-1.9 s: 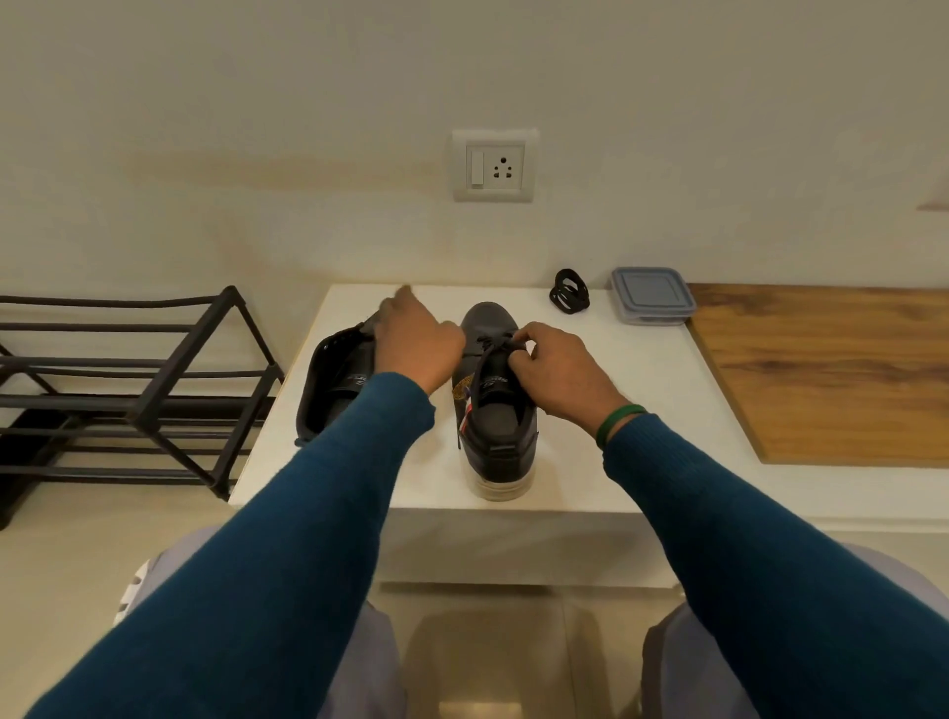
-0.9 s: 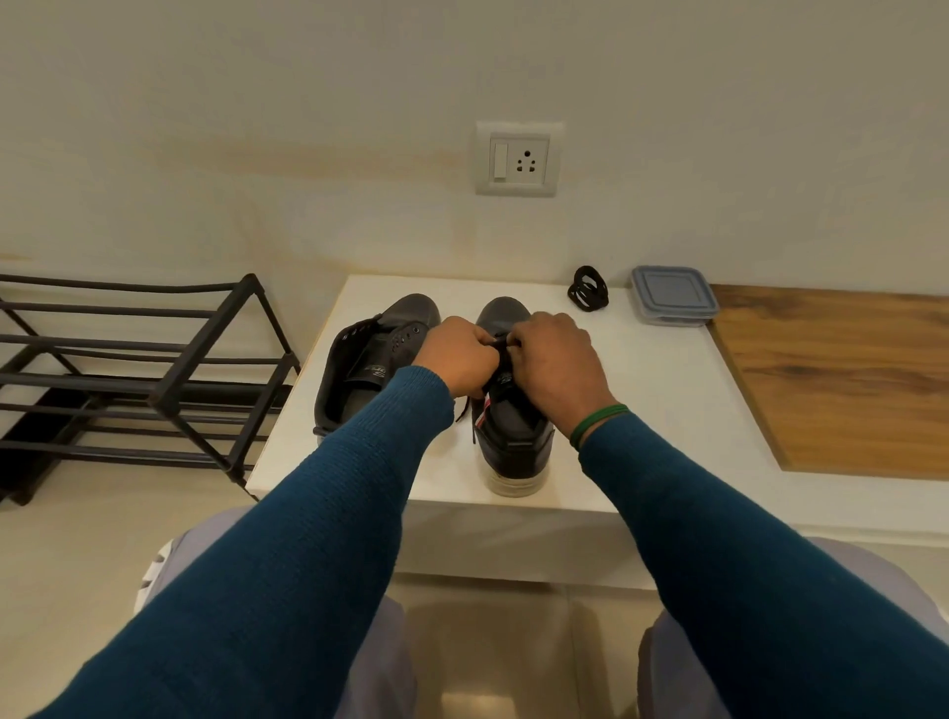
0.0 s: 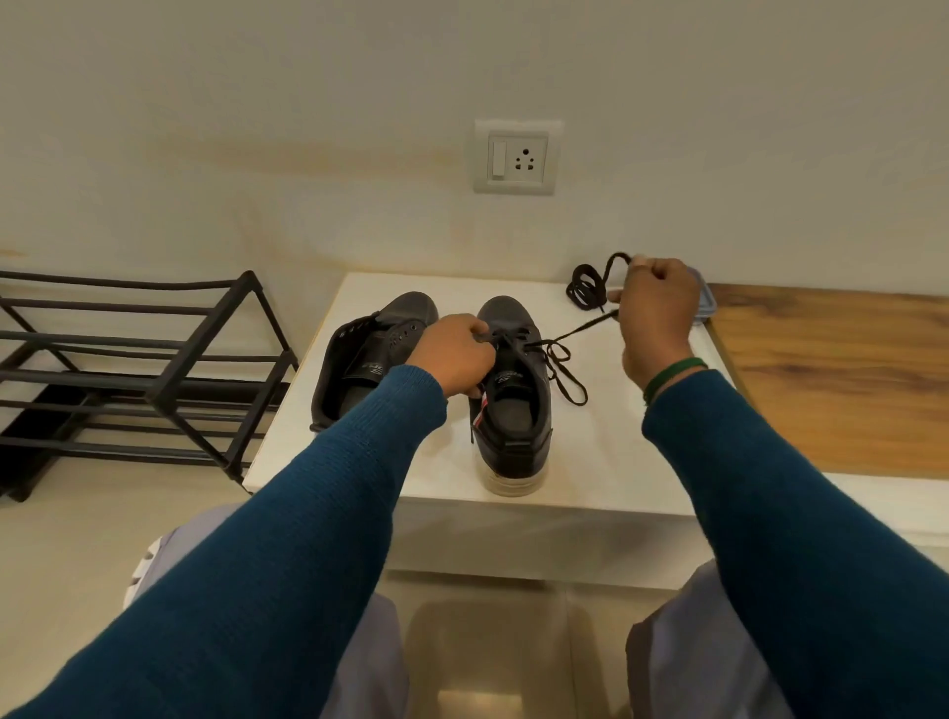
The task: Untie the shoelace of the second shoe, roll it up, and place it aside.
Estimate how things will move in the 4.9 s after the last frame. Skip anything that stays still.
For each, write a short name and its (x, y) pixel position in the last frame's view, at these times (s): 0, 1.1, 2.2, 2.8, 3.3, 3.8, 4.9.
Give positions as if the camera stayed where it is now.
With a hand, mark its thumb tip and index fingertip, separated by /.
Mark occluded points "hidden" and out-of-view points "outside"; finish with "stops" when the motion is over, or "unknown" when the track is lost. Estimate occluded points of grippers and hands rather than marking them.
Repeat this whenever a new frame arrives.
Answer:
black shoelace: (575, 335) (528, 340) (512, 327) (508, 333) (496, 344) (508, 336) (496, 345)
left hand: (480, 349)/(493, 334) (506, 323)/(505, 335) (461, 297)/(473, 295) (474, 308)/(472, 304) (449, 303)/(453, 310) (506, 347)/(512, 349) (477, 352)/(497, 355)
right hand: (631, 276)/(623, 283) (538, 339)/(533, 356) (550, 342)/(539, 369) (551, 341)/(541, 367) (541, 341)/(535, 363) (523, 345)/(507, 338) (504, 339)/(507, 337)

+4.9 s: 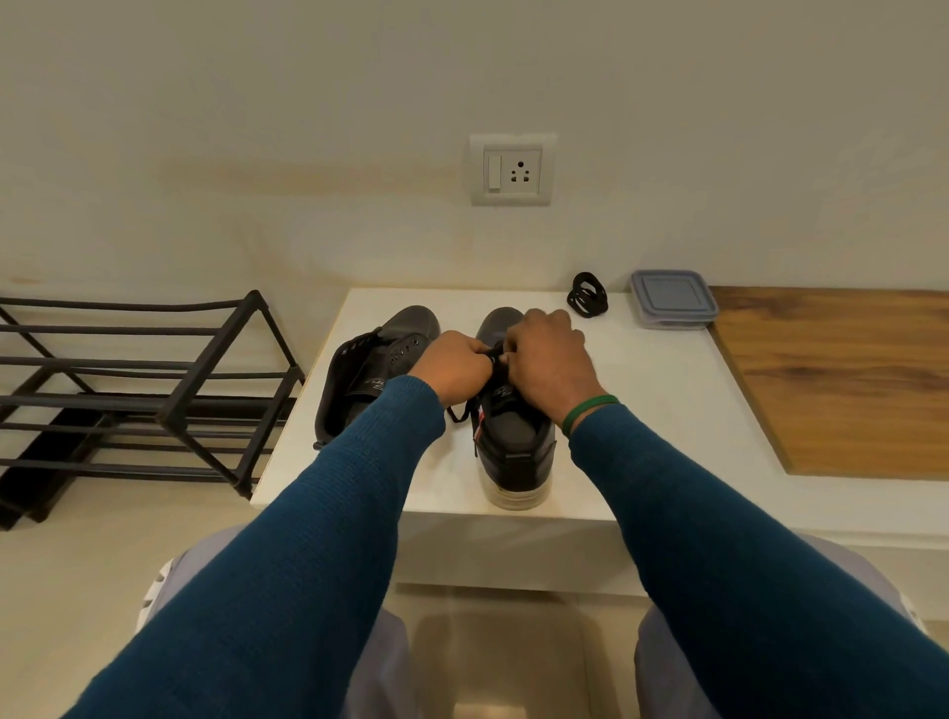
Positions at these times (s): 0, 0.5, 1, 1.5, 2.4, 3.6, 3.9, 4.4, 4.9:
black shoelace: (497, 357) (495, 358) (505, 349) (496, 352) (495, 351) (530, 347) (527, 340) (522, 328) (527, 341)
left hand: (478, 365)/(498, 367) (476, 365)/(497, 365) (476, 359)/(496, 358) (476, 358)/(496, 363) (478, 359)/(492, 366) (497, 330)/(496, 305) (479, 309)/(491, 307) (484, 305)/(504, 306) (481, 318)/(487, 316)
right hand: (505, 351)/(508, 349) (511, 351)/(512, 347) (526, 329)/(535, 307) (535, 324)/(524, 328) (512, 325)/(516, 334) (555, 360)/(546, 371) (553, 357)/(544, 368) stops

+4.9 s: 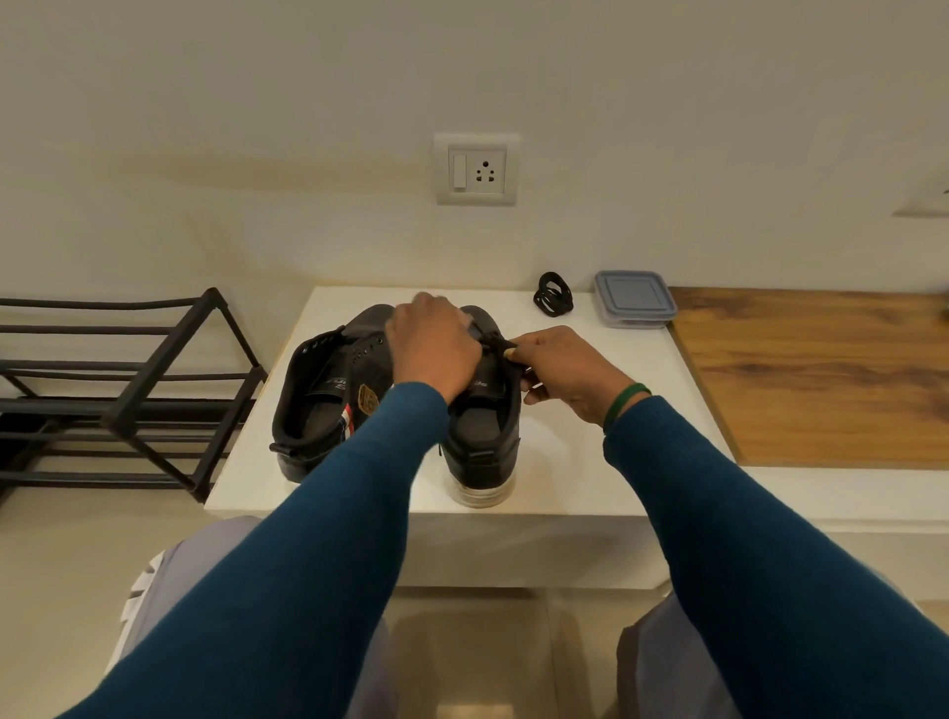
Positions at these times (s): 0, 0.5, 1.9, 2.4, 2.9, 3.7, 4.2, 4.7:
black shoelace: (489, 340) (466, 349) (450, 351) (455, 346) (493, 347) (454, 350) (522, 367) (535, 382)
left hand: (443, 316)/(450, 315) (409, 364)/(401, 369) (432, 345)/(437, 345) (443, 358)/(442, 358) (430, 371)/(425, 363) (434, 363)/(429, 361) (430, 353)/(441, 334) (466, 355)/(478, 330)
right hand: (515, 352)/(500, 366) (505, 346)/(495, 351) (464, 346)/(466, 347) (466, 338)/(470, 325) (517, 290)/(525, 267) (455, 350)/(457, 338) (497, 314)/(514, 328) (513, 353)/(499, 367)

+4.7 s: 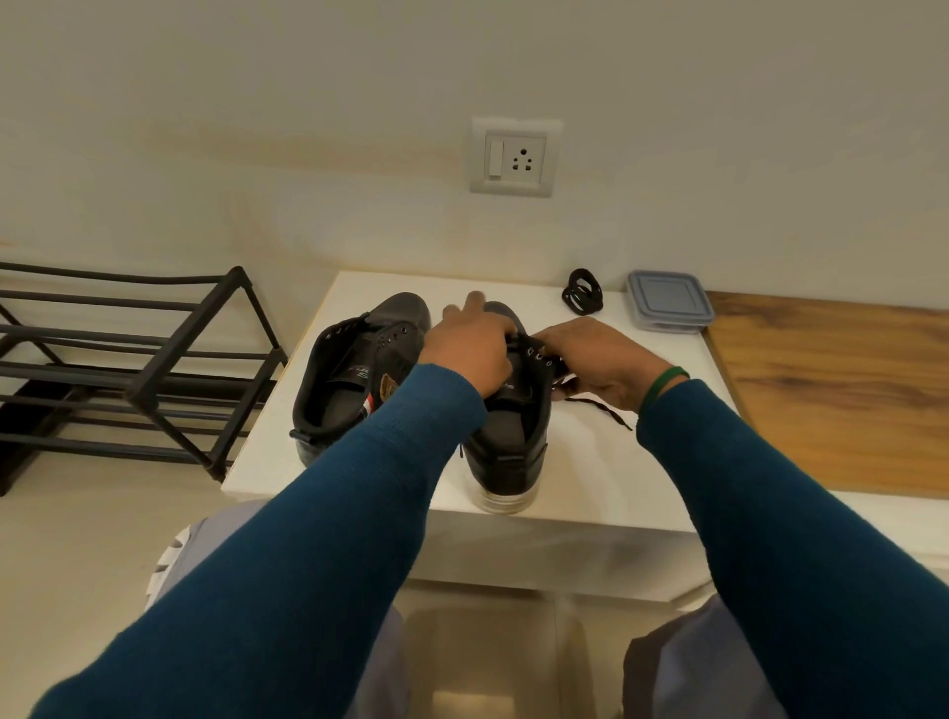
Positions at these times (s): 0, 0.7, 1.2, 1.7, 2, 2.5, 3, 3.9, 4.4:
black shoelace: (564, 383) (572, 383) (566, 380) (528, 341) (510, 326) (498, 341) (478, 339) (569, 310) (558, 348)
left hand: (494, 350)/(507, 326) (513, 341)/(518, 345) (518, 348)/(520, 348) (508, 330)/(511, 312) (475, 313)/(486, 296) (471, 326)/(470, 300) (448, 314)/(446, 310) (469, 347)/(469, 338) (462, 346)/(469, 337)
right hand: (543, 351)/(527, 365) (554, 358)/(531, 366) (554, 360)/(530, 366) (555, 359)/(528, 361) (551, 358)/(526, 359) (548, 360)/(521, 361) (545, 350)/(524, 355) (627, 278)/(619, 268) (567, 293)/(549, 300)

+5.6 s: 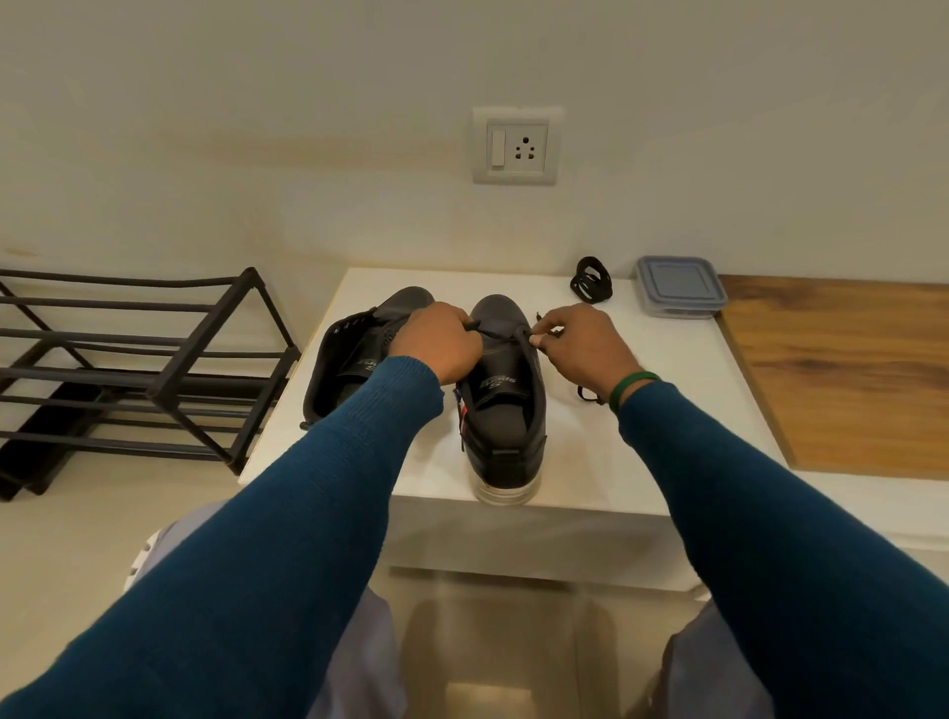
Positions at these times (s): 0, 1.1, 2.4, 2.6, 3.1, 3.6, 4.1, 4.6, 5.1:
black shoelace: (552, 332) (596, 296) (585, 356) (581, 341) (570, 315) (534, 275) (496, 297) (478, 258) (505, 267)
black sneaker with white sole: (501, 397) (482, 393) stops
left hand: (466, 335)/(472, 324) (529, 280)/(554, 301) (526, 266)/(544, 303) (538, 257)/(557, 289) (532, 263)/(555, 306) (502, 239)/(525, 279) (472, 217)/(505, 273) (455, 207)/(496, 241) (486, 229)/(515, 246)
right hand: (533, 334)/(531, 333) (603, 245)/(594, 251) (550, 266)/(555, 293) (565, 265)/(560, 279) (564, 264)/(564, 273) (538, 273)/(541, 291) (509, 298)/(516, 309) (506, 297)/(504, 325) (530, 286)/(512, 299)

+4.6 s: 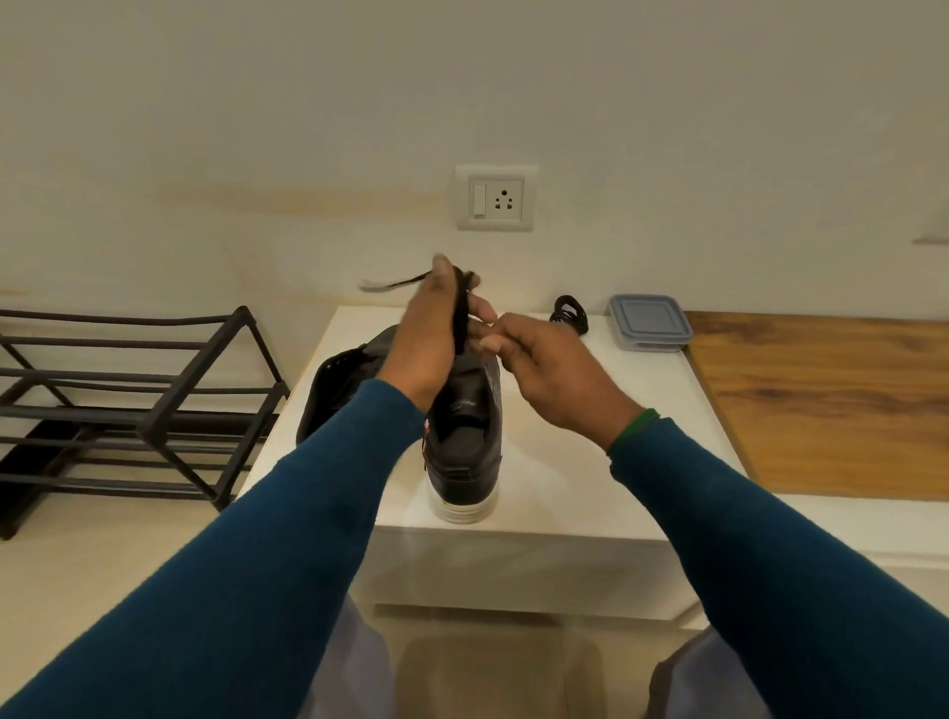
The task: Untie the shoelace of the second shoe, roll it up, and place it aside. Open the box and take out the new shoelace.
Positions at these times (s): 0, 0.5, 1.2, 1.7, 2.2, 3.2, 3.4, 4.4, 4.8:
black shoelace: (461, 307) (485, 315) (459, 285) (479, 300) (462, 305) (512, 301) (508, 308) (523, 321) (523, 321)
small plastic box with blue-grey lid: (649, 322) (649, 322) (649, 322) (649, 322) (649, 322) (649, 322) (649, 322) (651, 319) (623, 389)
left hand: (440, 257)/(478, 285) (469, 276)/(494, 291) (452, 277)/(478, 284) (476, 299)/(498, 299) (473, 302)/(491, 304) (495, 321)/(512, 333) (495, 322)/(512, 333) (577, 386)/(579, 393) (568, 448)/(562, 425)
right hand: (487, 336)/(486, 361) (510, 326)/(493, 337) (485, 335)/(488, 350) (496, 332)/(502, 313) (489, 346)/(482, 326) (534, 309)/(536, 309) (527, 315)/(544, 314) (640, 341)/(633, 328) (601, 423)/(574, 370)

